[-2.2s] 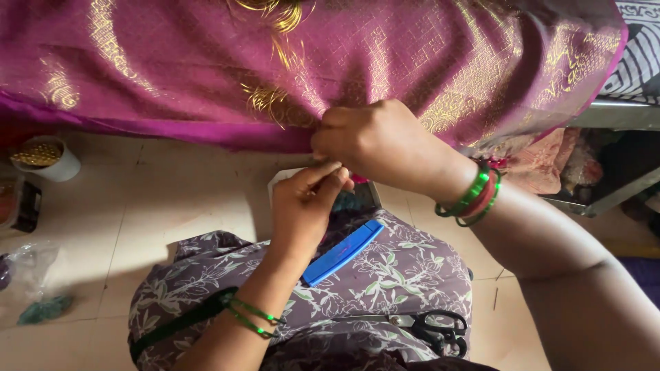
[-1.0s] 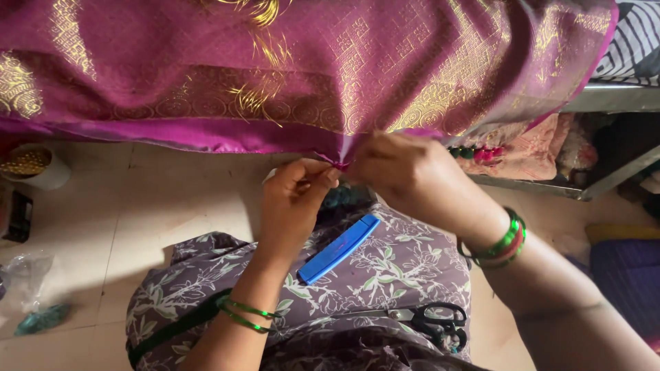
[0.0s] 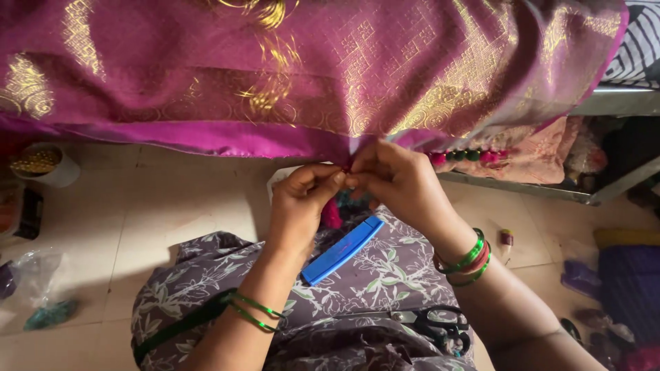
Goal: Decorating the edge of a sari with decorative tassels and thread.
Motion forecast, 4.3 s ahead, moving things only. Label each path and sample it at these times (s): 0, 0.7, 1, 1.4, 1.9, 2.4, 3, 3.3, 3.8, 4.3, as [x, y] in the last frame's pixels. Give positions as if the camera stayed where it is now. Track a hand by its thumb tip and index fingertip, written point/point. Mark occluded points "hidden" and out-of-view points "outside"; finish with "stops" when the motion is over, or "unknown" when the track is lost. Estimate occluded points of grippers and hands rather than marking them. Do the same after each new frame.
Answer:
pink silk thread bundle: [331, 209] [329, 209] [329, 193] [330, 168] [346, 172] [346, 203] [335, 198] [344, 208] [348, 174] [354, 178]
left hand: [340, 177]/[343, 170] [340, 175]/[340, 172] [338, 175]/[331, 169] [333, 169]/[330, 165] [340, 174]/[337, 167] [341, 169]/[332, 169] [336, 166]/[330, 163] [349, 178]/[343, 181] [355, 179]/[351, 171] [354, 182]/[349, 177]
right hand: [354, 180]/[357, 168] [375, 199]/[356, 192] [349, 170]/[331, 160] [335, 153]/[325, 146] [357, 171]/[356, 168] [355, 168]/[351, 167] [353, 168]/[352, 169] [353, 168]/[352, 168] [365, 191]/[364, 180] [369, 175]/[360, 150]

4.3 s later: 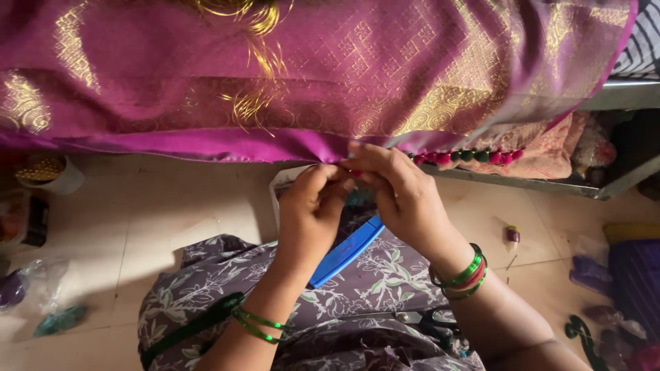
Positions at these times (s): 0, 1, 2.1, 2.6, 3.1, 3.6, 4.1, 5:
pink silk thread bundle: [351, 177] [342, 205] [347, 202] [345, 189] [339, 184] [346, 203] [358, 174] [362, 168]
short gold tying thread: hidden hidden [354, 158] [349, 165] [343, 166] [357, 166] [345, 162] [362, 171]
left hand: [350, 182]/[346, 177] [350, 180]/[352, 182] [331, 163]/[343, 129] [333, 174]/[331, 169] [331, 160]/[322, 167] [351, 176]/[349, 181] [351, 175]/[347, 173] [358, 174]/[352, 172]
right hand: [365, 174]/[355, 149] [364, 179]/[362, 167] [372, 161]/[374, 156] [371, 166]/[368, 160] [379, 179]/[356, 169] [372, 182]/[366, 171] [365, 169]/[360, 148] [372, 177]/[371, 166]

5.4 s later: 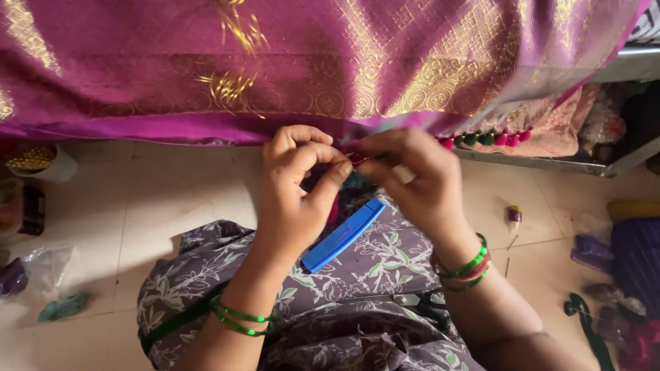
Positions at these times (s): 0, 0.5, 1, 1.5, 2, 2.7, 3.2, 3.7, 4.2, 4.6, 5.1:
magenta and gold silk sari: [305, 60] [299, 63] [292, 64] [312, 57] [302, 75] [257, 96] [253, 90] [309, 72] [313, 63] [289, 78] [287, 76]
black-handled scissors: [421, 304] [421, 304] [421, 304] [421, 304] [421, 304] [421, 304] [421, 304] [413, 307] [449, 300] [441, 222] [415, 215]
pink silk thread bundle: [333, 204] [334, 187] [325, 189] [337, 193] [329, 168] [327, 168] [315, 205] [323, 196] [329, 188] [321, 185] [322, 190]
short gold tying thread: [357, 161] [337, 154] [333, 156] [340, 160] [326, 155] [322, 162] [320, 161] [326, 147] [329, 140] [321, 142] [321, 150]
left hand: [347, 165]/[339, 164] [320, 150]/[314, 153] [321, 169]/[314, 170] [336, 173]/[333, 174] [318, 165]/[316, 169] [321, 170]/[317, 172] [318, 171]/[312, 173] [323, 157]/[323, 159] [332, 154]/[333, 153] [318, 152]/[314, 154] [312, 158]/[310, 161]
right hand: [365, 158]/[371, 138] [376, 156]/[377, 153] [365, 171]/[366, 168] [364, 260]/[361, 255] [380, 171]/[375, 161] [343, 147]/[335, 137] [368, 156]/[364, 144] [422, 328]/[412, 308] [483, 314]/[467, 298] [450, 276]/[449, 263] [434, 248]/[435, 244]

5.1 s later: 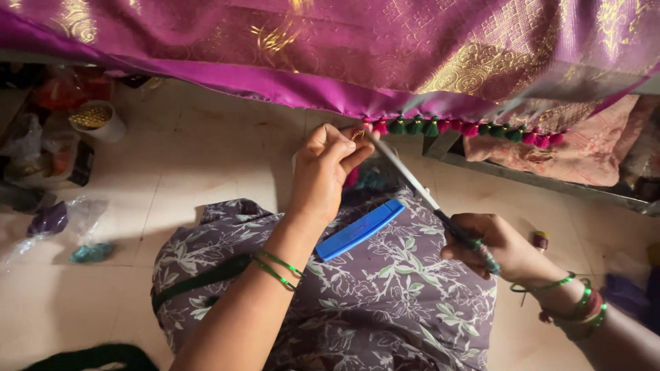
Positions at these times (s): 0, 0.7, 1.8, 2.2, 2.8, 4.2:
magenta and gold silk sari: [344, 41] [344, 39] [358, 32] [358, 32] [358, 32] [336, 57]
black-handled scissors: [441, 214] [464, 169] [454, 201] [410, 295] stops
pink silk thread bundle: [353, 173] [356, 163] [340, 185] [362, 199] [344, 185] [344, 197]
short gold tying thread: [358, 134] [366, 120] hidden hidden hidden hidden
left hand: [348, 140]/[345, 143] [366, 132]/[372, 136] [341, 161]/[350, 162] [374, 179]/[386, 188] [331, 163]/[338, 157] [374, 121]/[382, 130]
right hand: [455, 252]/[457, 250] [470, 215]/[497, 194] [464, 238]/[470, 217] [417, 274]/[412, 260] [398, 196]/[396, 190] [367, 182]/[366, 175]

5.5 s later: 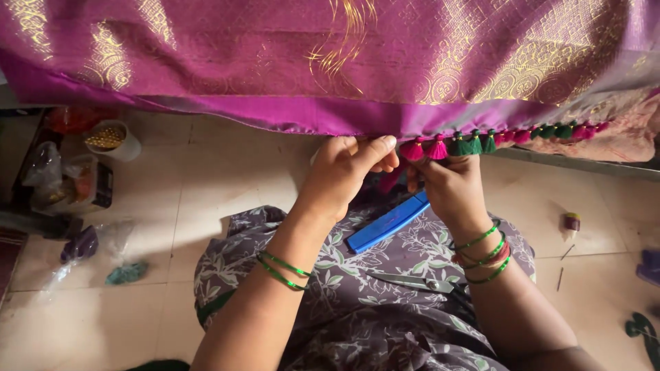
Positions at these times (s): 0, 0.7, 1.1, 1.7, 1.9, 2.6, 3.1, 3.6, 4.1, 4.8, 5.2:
magenta and gold silk sari: [382, 49] [389, 44] [396, 43] [418, 36] [410, 38] [377, 19] [381, 32] [400, 44] [395, 45] [384, 50] [387, 55]
pink silk thread bundle: [390, 179] [394, 180] [385, 184] [383, 185] [386, 186] [382, 174] [381, 160] [390, 186] [409, 156] [410, 164] [412, 135]
thin sewing needle: hidden hidden hidden [414, 124] [415, 112] [401, 100] [394, 105] hidden hidden [464, 108] [535, 55]
left hand: [387, 142]/[391, 159] [397, 146]/[397, 147] [400, 148]/[397, 148] [402, 136]/[405, 149] [401, 132]/[413, 156] [397, 125]/[388, 152] [387, 129]/[374, 162] [403, 144]/[393, 177] [402, 133]/[420, 143] [410, 128]/[430, 141] [395, 130]/[413, 137]
right hand: [414, 153]/[414, 151] [419, 161]/[412, 158] [416, 163]/[410, 158] [408, 159]/[408, 156] [412, 152]/[410, 147] [509, 93]/[516, 63] [603, 39]/outside [429, 127]/[436, 121] [441, 129]/[443, 131] [468, 105]/[466, 110] [558, 45]/[578, 44]

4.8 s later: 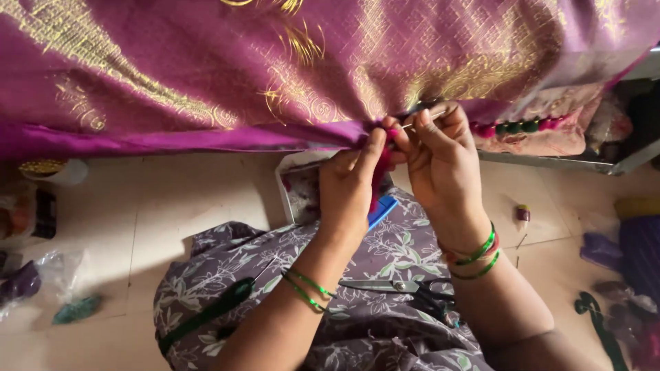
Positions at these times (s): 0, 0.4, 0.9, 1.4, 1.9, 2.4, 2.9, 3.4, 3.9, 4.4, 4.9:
magenta and gold silk sari: [345, 68] [349, 70] [345, 71] [338, 70] [346, 66] [345, 67] [336, 67] [336, 62] [335, 64] [337, 65] [331, 64]
blue plastic comb: [369, 222] [369, 222] [369, 222] [369, 222] [369, 222] [355, 229] [374, 244] [446, 186] [435, 172] [436, 175] [433, 184]
pink silk thread bundle: [381, 170] [381, 142] [439, 127] [368, 173] [367, 192] [360, 179] [349, 168] [351, 176] [354, 181] [355, 164] [354, 165]
thin sewing needle: [423, 121] [479, 74] [418, 167] [384, 219] [372, 219] [359, 218] [359, 218] [359, 218] [359, 218] hidden hidden
left hand: [378, 137]/[398, 147] [364, 138]/[382, 144] [379, 160]/[380, 163] [367, 163]/[380, 167] [357, 167]/[358, 161] [366, 152]/[368, 148] [357, 138]/[357, 146] [359, 136]/[363, 143] [357, 133]/[365, 142] [356, 136]/[364, 144] [351, 135]/[357, 142]
right hand: [430, 112]/[428, 117] [503, 57]/[520, 56] [612, 62]/[603, 63] [399, 213]/[380, 211] [381, 154]/[374, 160] [371, 224]/[358, 214] [396, 241]/[377, 236] [425, 189]/[410, 194] [415, 175]/[405, 182] [414, 179]/[403, 190] [429, 177]/[408, 169]

